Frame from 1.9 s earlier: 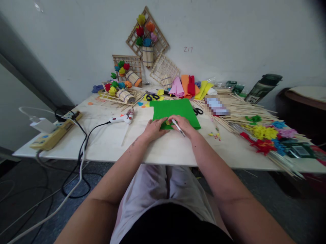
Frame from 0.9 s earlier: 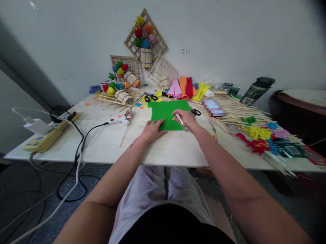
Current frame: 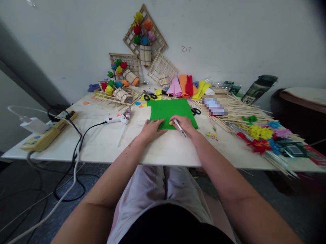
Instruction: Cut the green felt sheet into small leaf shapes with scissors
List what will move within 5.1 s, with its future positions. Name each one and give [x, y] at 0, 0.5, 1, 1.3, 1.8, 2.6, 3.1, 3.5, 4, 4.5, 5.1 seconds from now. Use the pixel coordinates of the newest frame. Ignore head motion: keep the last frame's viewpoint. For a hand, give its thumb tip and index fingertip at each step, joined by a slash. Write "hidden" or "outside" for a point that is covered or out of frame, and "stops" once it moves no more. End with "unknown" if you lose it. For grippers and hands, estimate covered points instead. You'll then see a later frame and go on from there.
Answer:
white pen: [180, 127] [180, 127] [181, 126] [182, 126] [183, 122] [183, 114] [182, 107] [184, 111] [181, 109] [180, 110] [179, 110]
left hand: [166, 131]/[164, 120] [166, 130]/[164, 121] [172, 133]/[173, 122] [177, 135]/[177, 124] [176, 133]/[175, 125] [178, 135]/[173, 123] [181, 137]/[172, 124] stops
right hand: [174, 124]/[169, 121] [175, 124]/[170, 121] [175, 124]/[170, 121] [174, 122]/[171, 121] [175, 122]/[172, 121] [173, 117]/[172, 117] [171, 113]/[170, 114] [172, 115]/[171, 115] [171, 117]/[171, 119] stops

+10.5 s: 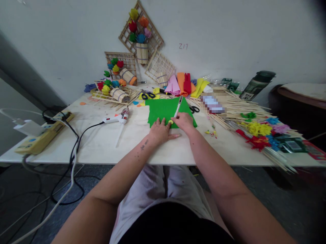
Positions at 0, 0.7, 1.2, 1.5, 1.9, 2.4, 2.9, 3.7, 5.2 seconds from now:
left hand: [180, 135]/[170, 122] [177, 132]/[171, 122] [174, 130]/[171, 123] [174, 129]/[171, 123] [172, 127]/[172, 123] [170, 126]/[169, 123] [170, 126]/[169, 123] [169, 127]/[169, 122] [168, 127]/[166, 116]

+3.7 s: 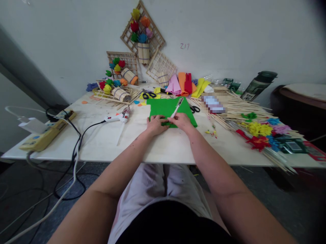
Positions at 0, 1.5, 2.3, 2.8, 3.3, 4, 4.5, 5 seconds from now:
white pen: [177, 109] [183, 109] [177, 120] [177, 119] [191, 110] [195, 99] [197, 94] [194, 98]
small yellow leaf template: hidden [171, 118] [170, 116] [172, 112] [182, 105] [189, 98] [192, 94] hidden
left hand: [170, 126]/[169, 121] [169, 126]/[167, 116] [151, 115]/[150, 109] [149, 113]/[147, 109] [147, 113]/[145, 110] [148, 111]/[146, 110] stops
right hand: [168, 118]/[169, 120] [174, 113]/[172, 113] [173, 118]/[169, 116] [174, 114]/[170, 112] [186, 103]/[184, 101] unknown

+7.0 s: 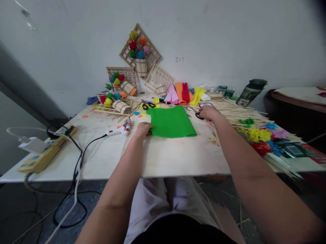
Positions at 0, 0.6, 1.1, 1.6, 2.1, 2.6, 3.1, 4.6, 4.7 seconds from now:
green felt sheet: [171, 122] [172, 123] [171, 123] [170, 114] stops
black-handled scissors: [197, 113] [190, 121] [188, 120] [190, 112] stops
right hand: [197, 116]/[197, 114] [186, 122]/[193, 119] [185, 125]/[188, 119] [187, 118]/[190, 112] stops

